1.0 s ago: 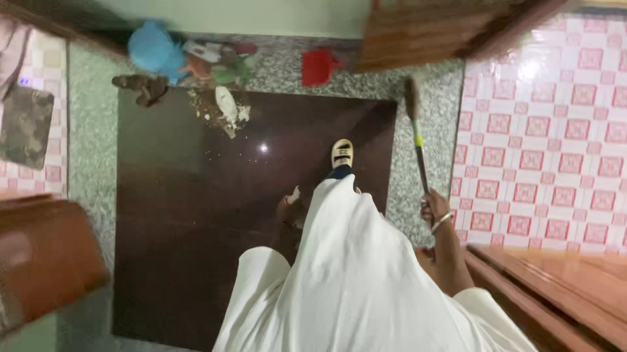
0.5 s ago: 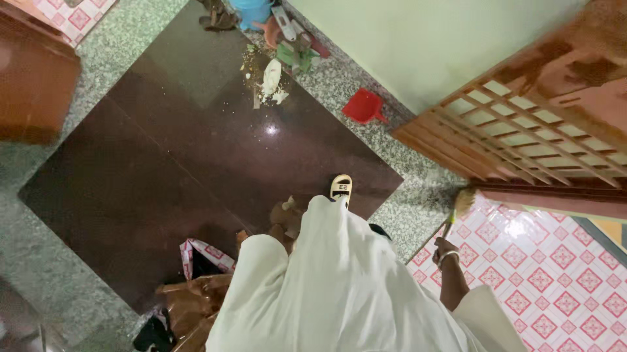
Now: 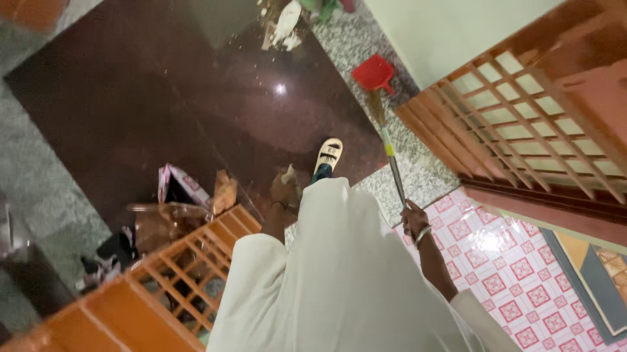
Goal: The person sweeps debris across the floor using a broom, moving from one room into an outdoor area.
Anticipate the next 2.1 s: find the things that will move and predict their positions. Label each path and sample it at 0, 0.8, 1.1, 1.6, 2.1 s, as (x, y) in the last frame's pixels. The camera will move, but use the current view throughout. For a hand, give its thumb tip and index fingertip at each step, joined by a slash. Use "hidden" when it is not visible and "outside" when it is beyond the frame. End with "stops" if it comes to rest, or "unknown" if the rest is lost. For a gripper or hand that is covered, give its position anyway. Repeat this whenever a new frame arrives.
grass broom with yellow-green band: (389, 150) (361, 145) (390, 155) (412, 161) (383, 148)
small crumpled beige scrap: (288, 175) (277, 231) (280, 244) (331, 273) (369, 187)
left hand: (291, 177)/(286, 177) (281, 227)/(275, 228) (277, 233)/(270, 233) (332, 266)/(333, 264) (364, 181)/(366, 175)
right hand: (402, 212)/(402, 201) (377, 183)/(379, 188) (410, 208)/(409, 196) (441, 197)/(439, 200) (389, 168)/(386, 177)

